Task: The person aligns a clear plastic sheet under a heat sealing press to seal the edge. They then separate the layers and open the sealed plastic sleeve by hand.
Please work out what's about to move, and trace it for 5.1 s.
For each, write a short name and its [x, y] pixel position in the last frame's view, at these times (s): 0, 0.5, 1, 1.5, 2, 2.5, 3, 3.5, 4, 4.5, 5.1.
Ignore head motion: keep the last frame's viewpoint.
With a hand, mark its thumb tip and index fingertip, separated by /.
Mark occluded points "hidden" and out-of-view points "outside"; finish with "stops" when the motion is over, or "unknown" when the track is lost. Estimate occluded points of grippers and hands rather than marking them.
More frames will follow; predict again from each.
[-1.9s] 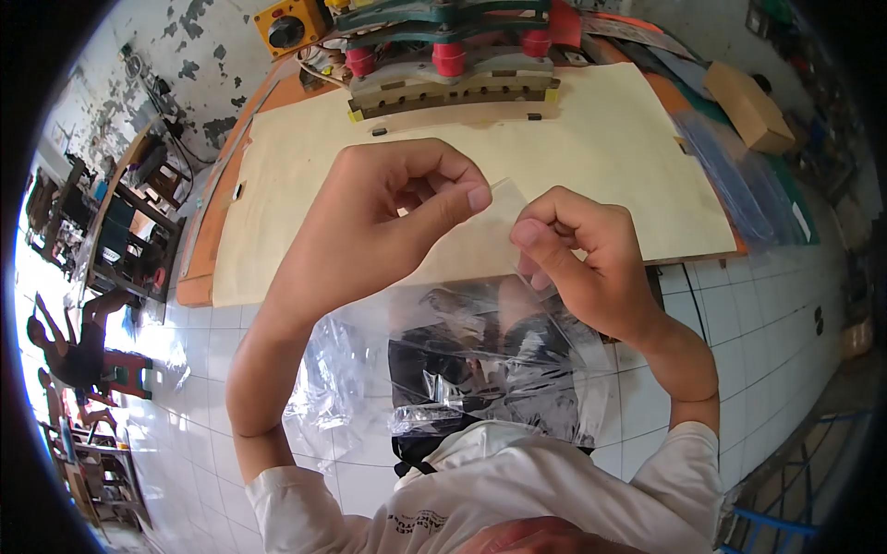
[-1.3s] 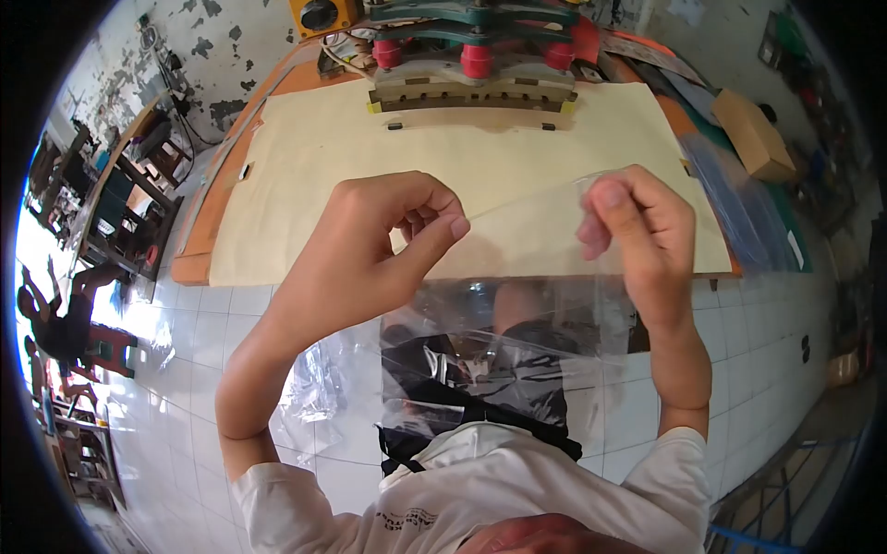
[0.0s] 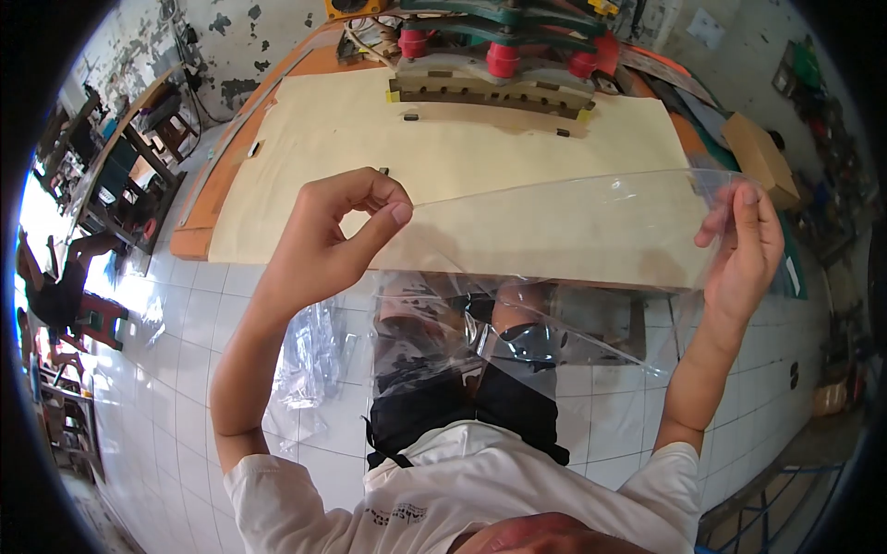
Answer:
clear plastic sleeve: [534, 284] [524, 271] [515, 287] [508, 312] [503, 324] [501, 300] [522, 275] [527, 259] [560, 290] [563, 300] [574, 311]
left hand: [403, 213]/[397, 216] [419, 211]/[424, 215] [444, 226]/[444, 234] [466, 246]/[465, 246] [478, 248]/[472, 255] [463, 236]/[459, 241] [447, 226]/[449, 231] [446, 218]/[447, 222] [462, 235]/[466, 234] [480, 259]/[487, 237] [491, 284]/[500, 246]
right hand: [749, 186]/[721, 192] [750, 179]/[727, 181] [658, 192]/[663, 166] [518, 243]/[517, 243] [519, 235]/[516, 248] [547, 252]/[553, 227] [490, 393]/[467, 337] [550, 350]/[527, 253] [501, 337]/[532, 231] [493, 328]/[472, 230] [483, 364]/[465, 250]

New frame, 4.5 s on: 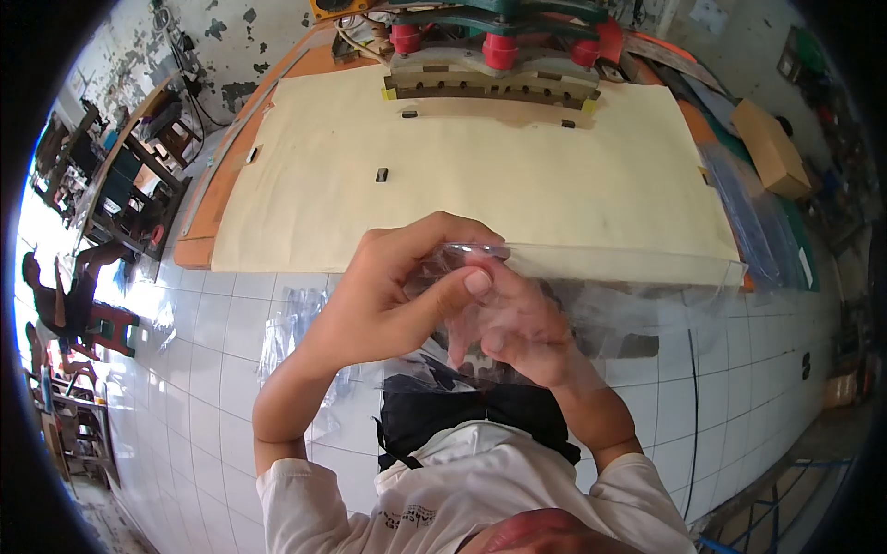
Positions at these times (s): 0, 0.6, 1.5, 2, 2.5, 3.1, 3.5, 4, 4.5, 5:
clear plastic sleeve: [568, 312] [579, 323] [540, 281] [541, 287] [530, 285] [534, 296] [550, 293] [541, 287] [532, 299] [534, 294]
left hand: [477, 270]/[486, 245] [491, 296]/[499, 255] [399, 258]/[419, 234] [355, 259]/[370, 237] [342, 262]/[351, 243] [393, 266]/[408, 252] [426, 243]/[431, 235] [429, 231]/[429, 231] [430, 240]/[431, 241] [412, 234]/[411, 229]
right hand: [493, 342]/[469, 238] [484, 378]/[463, 260] [558, 338]/[578, 204] [715, 345]/[649, 195] [746, 324]/[647, 206] [705, 237]/[686, 237] [726, 237]/[712, 232] [730, 238]/[717, 235] [726, 236]/[713, 233] [719, 236]/[706, 236]

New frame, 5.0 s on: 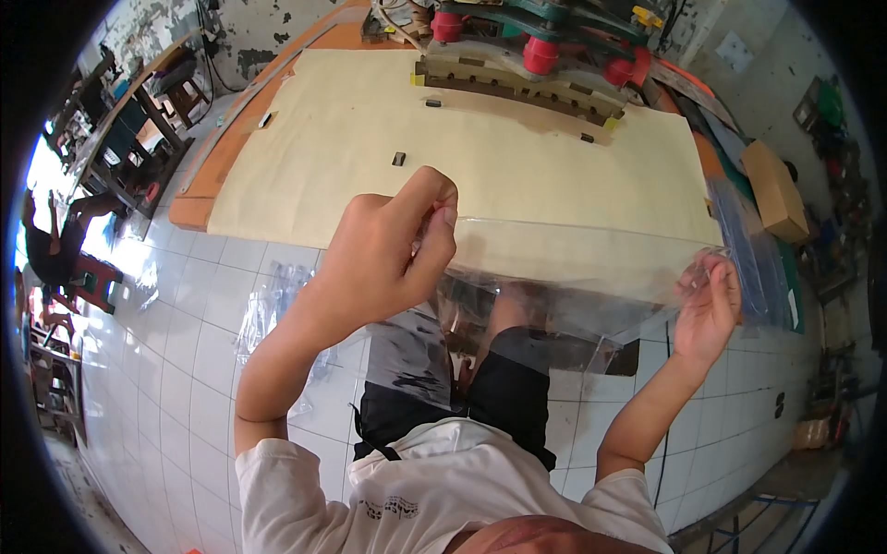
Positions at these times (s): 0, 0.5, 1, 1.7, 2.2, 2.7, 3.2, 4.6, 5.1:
clear plastic sleeve: [547, 298] [540, 294] [558, 287] [516, 252] [495, 201] [538, 245] [501, 246] [491, 212] [490, 239]
left hand: [439, 220]/[439, 215] [429, 198]/[424, 208] [454, 217]/[453, 219] [432, 136]/[432, 147] [306, 25]/[326, 41] [379, 96]/[373, 121] [437, 123]/[435, 134] [424, 126]/[422, 127] [432, 127]/[437, 117]
right hand: [723, 267]/[710, 264] [718, 258]/[704, 252] [726, 229]/[702, 222] [606, 231]/[607, 185] [648, 249]/[635, 249] [700, 138]/[691, 159] [616, 149]/[619, 164] [579, 149]/[573, 161] [577, 149]/[572, 160]

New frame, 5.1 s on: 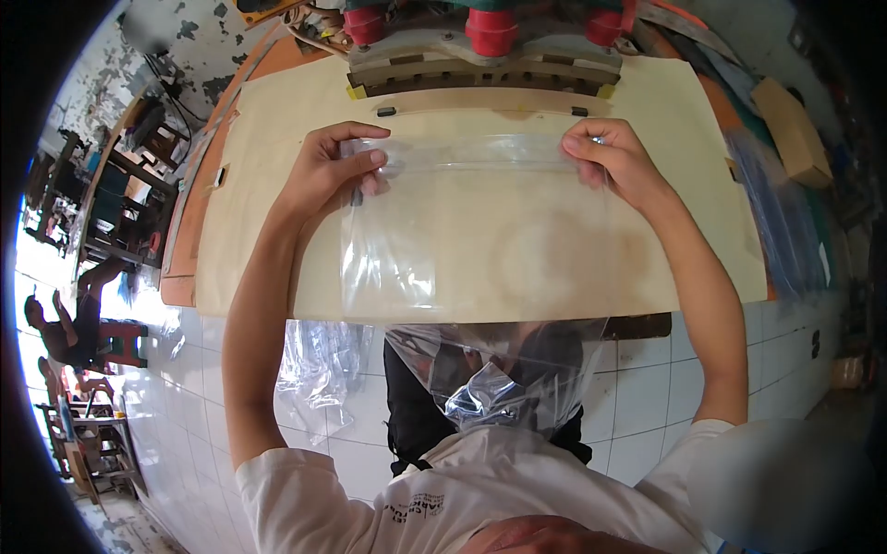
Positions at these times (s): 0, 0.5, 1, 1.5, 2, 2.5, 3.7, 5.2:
clear plastic sleeve: [478, 277] [480, 294] [481, 351] [513, 370] [649, 328] [643, 298] [586, 379] [561, 362]
left hand: [382, 156]/[387, 137] [372, 156]/[376, 134] [427, 171]/[437, 121] [534, 199]/[557, 85] [509, 449]/[511, 483] [589, 431]/[631, 427] [500, 326]/[496, 298] [496, 269]/[485, 257]
right hand: [568, 142]/[564, 154] [574, 152]/[573, 163] [582, 217]/[599, 197] [647, 193]/[643, 173] unknown

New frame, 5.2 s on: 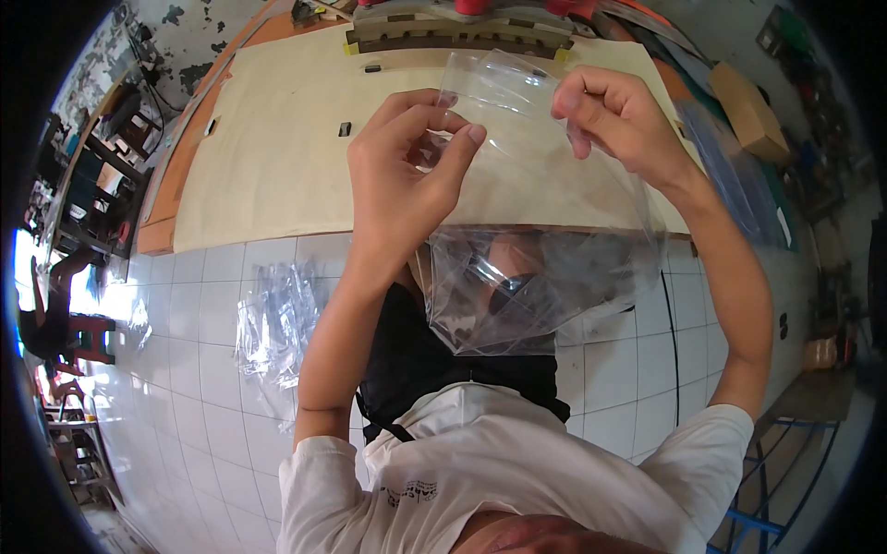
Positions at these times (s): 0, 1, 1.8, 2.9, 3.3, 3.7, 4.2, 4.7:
clear plastic sleeve: [534, 215] [549, 221] [544, 224] [555, 214] [557, 210] [564, 210] [528, 260] [480, 271]
left hand: [474, 131]/[465, 127] [449, 341]/[459, 237] [483, 303]/[451, 264] [491, 311]/[494, 317] [491, 307]/[496, 312] [466, 289]/[474, 288] [411, 262]/[422, 263] [199, 490]/[291, 424]
right hand: [557, 97]/[558, 123] [686, 129]/[656, 126] [612, 125]/[605, 139] [648, 110]/[634, 121] [657, 105]/[642, 119] [693, 104]/[675, 114] [601, 135]/[596, 168] [471, 210]/[484, 228]

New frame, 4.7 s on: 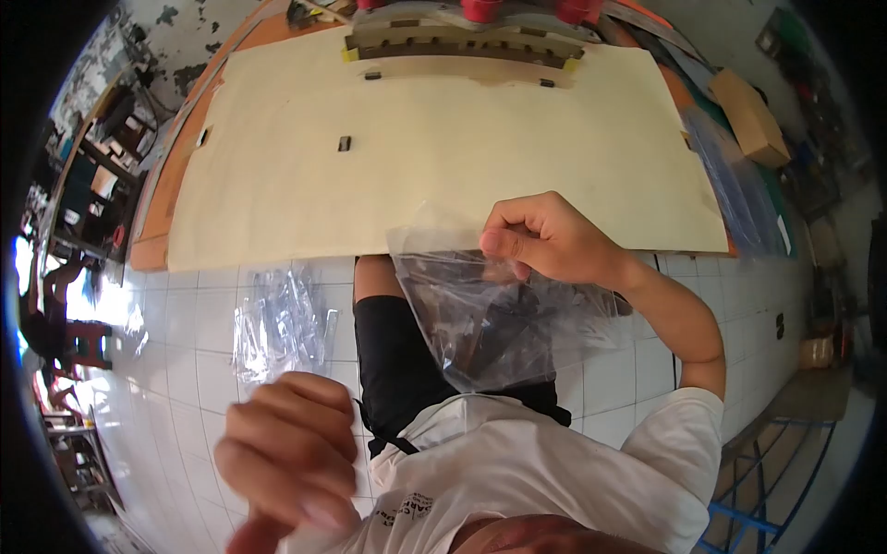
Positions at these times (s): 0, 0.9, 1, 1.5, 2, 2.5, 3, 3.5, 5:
clear plastic sleeve: [492, 305] [501, 317] [500, 319] [508, 352] [501, 343] [494, 265] [487, 271] [481, 284] [496, 266]
left hand: outside/[323, 497] outside outside [382, 227]/[433, 250] [466, 312]/[463, 268] [429, 239]/[423, 228] [425, 236]/[418, 223] [420, 237]/[412, 225] [403, 236]/[399, 222]
right hand: [484, 242]/[495, 258] [497, 280]/[508, 289] [496, 288]/[506, 295] [484, 297]/[495, 301] [494, 315]/[507, 301] [801, 506]/[776, 512] unknown

